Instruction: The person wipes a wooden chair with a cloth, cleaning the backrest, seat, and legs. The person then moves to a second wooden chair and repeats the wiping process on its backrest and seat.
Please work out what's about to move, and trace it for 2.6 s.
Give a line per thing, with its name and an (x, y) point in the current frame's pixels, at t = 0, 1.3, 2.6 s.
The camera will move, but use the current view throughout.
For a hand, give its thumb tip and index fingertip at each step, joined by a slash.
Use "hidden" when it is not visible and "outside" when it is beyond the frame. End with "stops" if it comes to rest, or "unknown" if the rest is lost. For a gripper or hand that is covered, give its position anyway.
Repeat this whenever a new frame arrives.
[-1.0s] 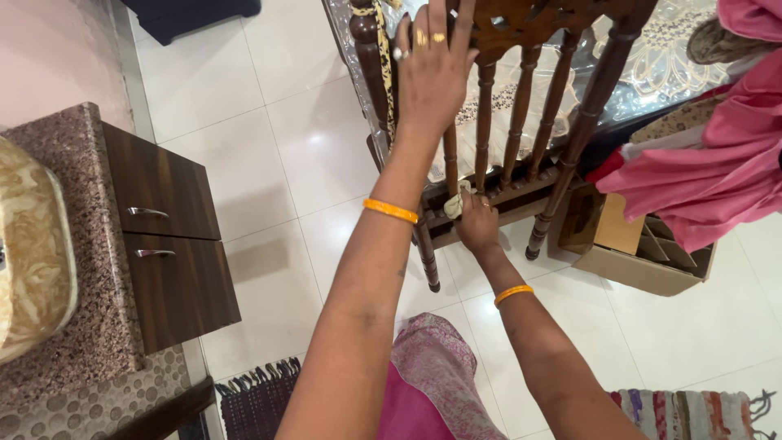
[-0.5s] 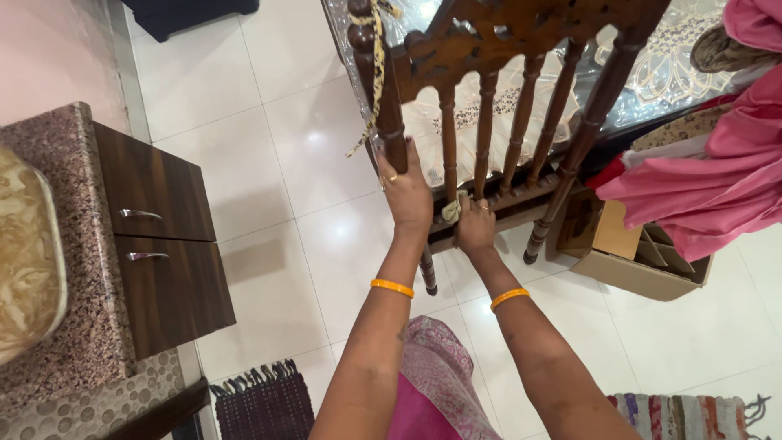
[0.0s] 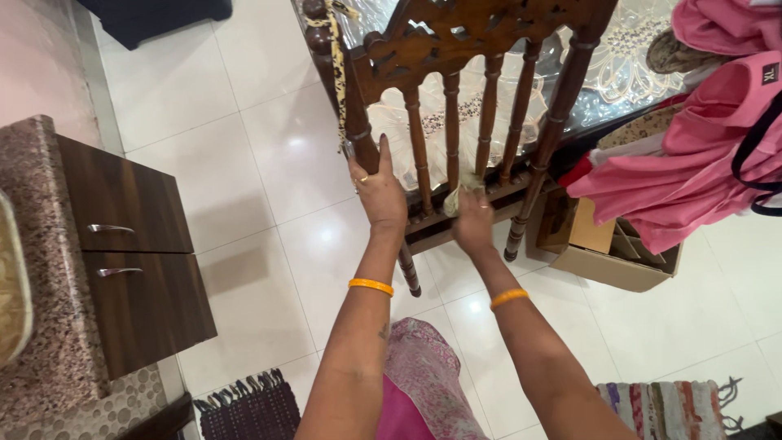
small beige wiping cloth: (456, 199) (521, 178) (426, 238)
right hand: (465, 218)/(468, 189) (517, 200)/(526, 181) (433, 237)/(444, 221)

